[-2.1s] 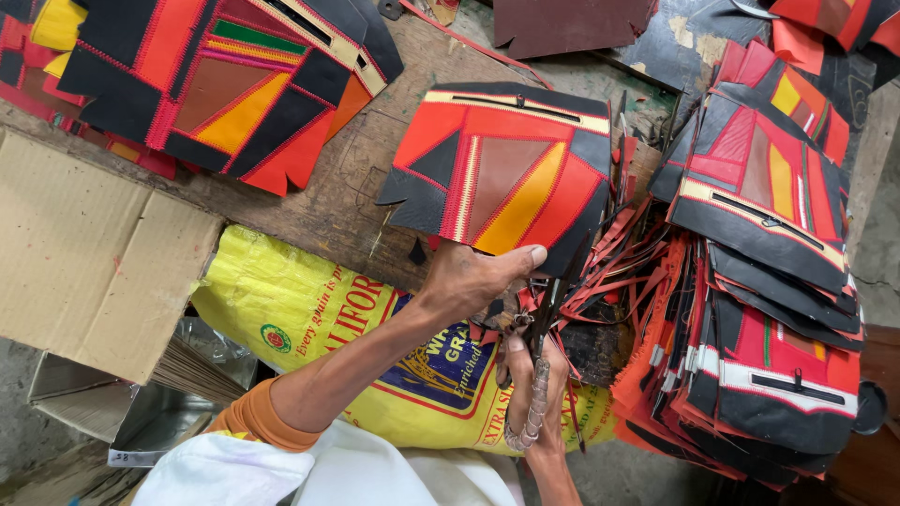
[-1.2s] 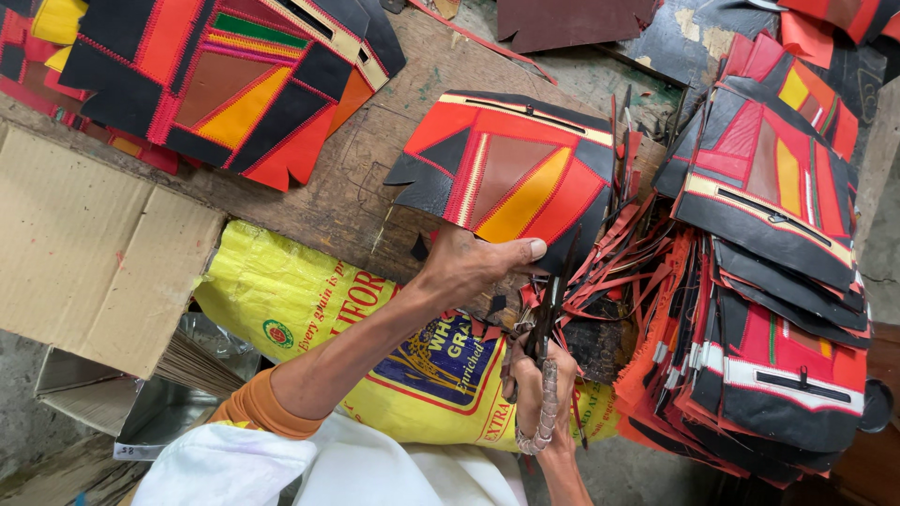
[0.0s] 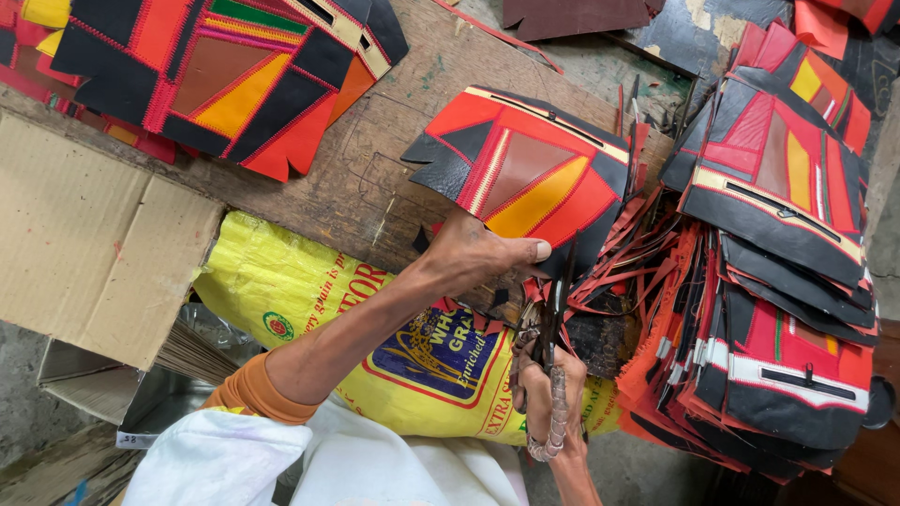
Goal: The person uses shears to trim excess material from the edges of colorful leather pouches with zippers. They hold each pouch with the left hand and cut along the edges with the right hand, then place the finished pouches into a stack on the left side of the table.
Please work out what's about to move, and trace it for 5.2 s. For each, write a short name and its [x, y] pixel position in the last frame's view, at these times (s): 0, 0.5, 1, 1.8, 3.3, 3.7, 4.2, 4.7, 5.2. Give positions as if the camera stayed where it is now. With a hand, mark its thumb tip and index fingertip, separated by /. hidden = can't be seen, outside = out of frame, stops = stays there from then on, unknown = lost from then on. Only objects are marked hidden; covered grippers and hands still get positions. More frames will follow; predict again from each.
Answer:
large black shears with wrapped handle: [550, 335] [550, 334] [545, 343] [545, 346] [523, 360] [510, 370] [469, 349] [469, 332] [469, 332]
orange patchwork pouch with yellow triangle: [523, 174] [526, 172] [523, 163] [522, 163] [509, 149] [513, 164] [509, 167] [509, 175] [508, 177]
left hand: [545, 250]/[547, 201] [543, 250]/[546, 197] [542, 235]/[544, 181] [541, 235]/[546, 180] [515, 203]/[525, 191] [459, 196]/[469, 185] [455, 237]/[471, 197] [459, 247]/[474, 217] [457, 248]/[471, 220]
right hand: [529, 362]/[517, 367] [530, 368]/[518, 373] [524, 371]/[517, 379] [527, 372]/[517, 394] [497, 390]/[493, 421] [480, 393]/[484, 428] [454, 395]/[448, 383] [440, 353]/[447, 375] [441, 354]/[444, 376]

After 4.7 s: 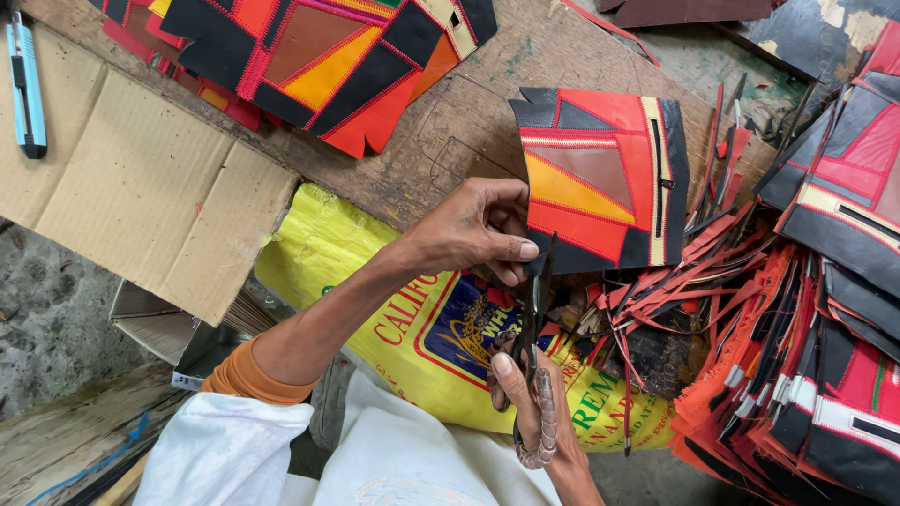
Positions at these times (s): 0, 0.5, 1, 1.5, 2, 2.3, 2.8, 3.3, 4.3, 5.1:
large black shears with wrapped handle: [529, 337] [529, 337] [531, 338] [535, 339] [540, 340] [540, 340] [554, 336] [552, 341] [555, 347] [559, 346]
orange patchwork pouch with yellow triangle: [599, 180] [598, 182] [599, 183] [602, 186] [603, 188] [603, 189] [594, 172] [593, 179] [587, 184] [578, 182]
left hand: [535, 251]/[552, 220] [532, 251]/[548, 222] [529, 249]/[548, 223] [533, 259]/[548, 226] [544, 267]/[539, 260] [543, 270]/[538, 262] [555, 267]/[555, 256] [555, 277]/[554, 270] [560, 291]/[566, 281] [559, 291]/[565, 273]
right hand: [499, 355]/[500, 377] [500, 357]/[497, 378] [512, 364]/[506, 385] [516, 373]/[510, 388] [522, 363]/[516, 385] [519, 369]/[512, 380] [533, 365]/[526, 378] [533, 371]/[522, 380] [537, 375]/[525, 387] [540, 372]/[530, 388]

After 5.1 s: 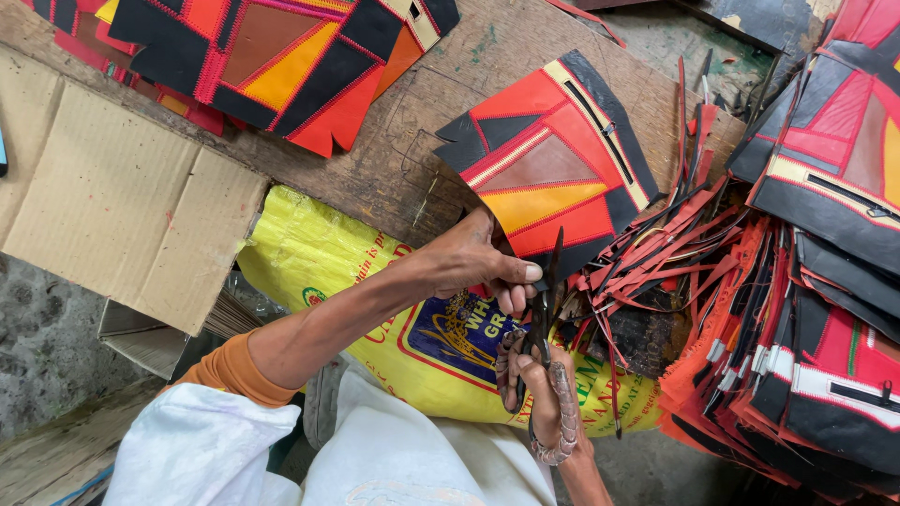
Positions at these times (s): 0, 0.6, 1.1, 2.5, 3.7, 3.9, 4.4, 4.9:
large black shears with wrapped handle: [540, 330] [542, 331] [541, 333] [539, 353] [572, 311] [572, 314] [571, 309] [573, 316]
orange patchwork pouch with yellow triangle: [548, 166] [545, 169] [546, 167] [549, 153] outside [255, 32] [270, 43] [328, 2]
left hand: [535, 275]/[541, 257] [538, 280]/[545, 257] [540, 280]/[546, 263] [531, 211]/[525, 226] [432, 110]/[429, 91] [419, 179]/[416, 168] [233, 132]/[177, 94] outside
right hand: [522, 357]/[514, 374] [524, 356]/[515, 372] [523, 358]/[517, 376] [511, 362]/[500, 398] [541, 297]/[530, 330] [542, 295]/[527, 323] [551, 307]/[529, 321] [567, 326]/[536, 342]

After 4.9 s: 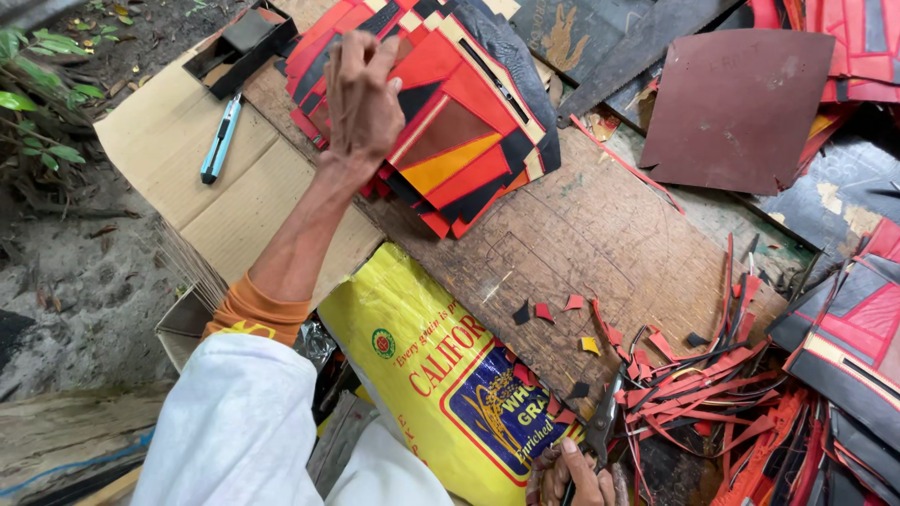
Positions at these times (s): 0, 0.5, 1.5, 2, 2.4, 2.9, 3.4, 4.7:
large black shears with wrapped handle: [598, 433] [609, 446] outside [694, 436] [667, 441] [633, 462] [611, 465] [604, 471]
pink-red patchwork pouch with green and white stripes: [861, 337] [861, 337] outside [615, 285] [615, 278] [642, 279] [629, 300] [618, 305]
left hand: [399, 80]/[396, 35] [494, 228]/[508, 182] [847, 373]/[815, 372] [550, 287]/[548, 268] [568, 303]/[572, 293] [629, 345]/[633, 330] [596, 372]/[581, 373] [581, 379]/[555, 385]
right hand: [591, 442]/[557, 448] [575, 447]/[562, 461] [673, 483]/[653, 489] [657, 444]/[626, 460] [633, 439]/[600, 450] [607, 482]/[573, 466] [587, 474]/[566, 461] [575, 484]/[560, 497]

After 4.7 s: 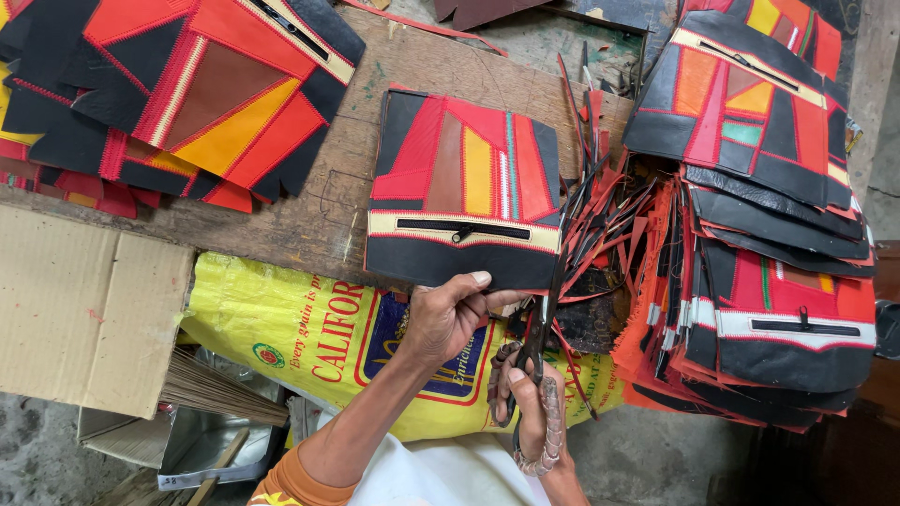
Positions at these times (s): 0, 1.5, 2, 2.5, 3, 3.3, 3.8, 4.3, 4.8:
large black shears with wrapped handle: [534, 344] [598, 308] [580, 273] [599, 323] [532, 317] [532, 310] [532, 310] [532, 314] [543, 300]
pink-red patchwork pouch with green and white stripes: [465, 191] [492, 217] [433, 192] [407, 109] [440, 143] [440, 143] [438, 143] [428, 131] [437, 166]
left hand: [478, 276]/[455, 296] [359, 256]/[395, 210] [276, 260]/[374, 204] [450, 180]/[448, 178] [483, 202]/[497, 189] [481, 202]/[499, 189] [482, 206]/[499, 196] [480, 208]/[500, 205] [487, 247]/[512, 249]
right hand: [513, 371]/[507, 387] [638, 314]/[566, 322] [535, 282]/[532, 291] [560, 341]/[541, 346] [505, 344]/[497, 341] [508, 339]/[500, 343] [509, 339]/[505, 355] [510, 339]/[505, 358] [513, 335]/[508, 344]

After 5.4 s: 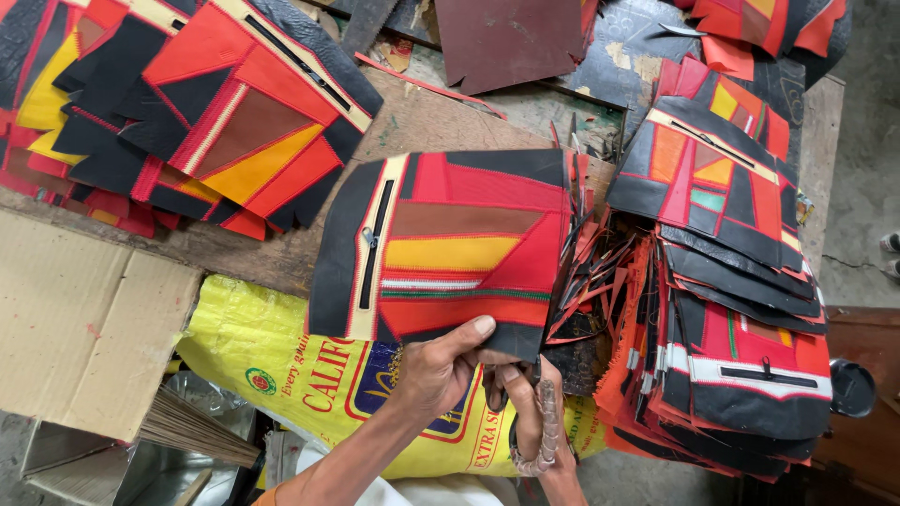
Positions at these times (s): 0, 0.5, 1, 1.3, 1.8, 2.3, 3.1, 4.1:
large black shears with wrapped handle: [544, 337] [547, 353] [531, 342] [538, 344] [593, 309] [562, 296] [554, 385] [499, 377]
pink-red patchwork pouch with green and white stripes: [439, 253] [442, 275] [436, 270] [430, 268] [461, 289] [446, 249] [406, 219] [394, 197]
left hand: [482, 322]/[512, 336] [482, 344]/[506, 352] [452, 327]/[462, 314] [458, 340]/[475, 342] [450, 360]/[458, 326] [364, 296]/[406, 272] [377, 230]/[386, 198] [361, 196]/[373, 157]
right hand: [508, 370]/[498, 377] [517, 366]/[505, 367] [510, 352]/[496, 363] [513, 348]/[496, 361] [593, 331]/[571, 316] [522, 318]/[522, 331] [532, 412]/[514, 421] [485, 410]/[472, 425]

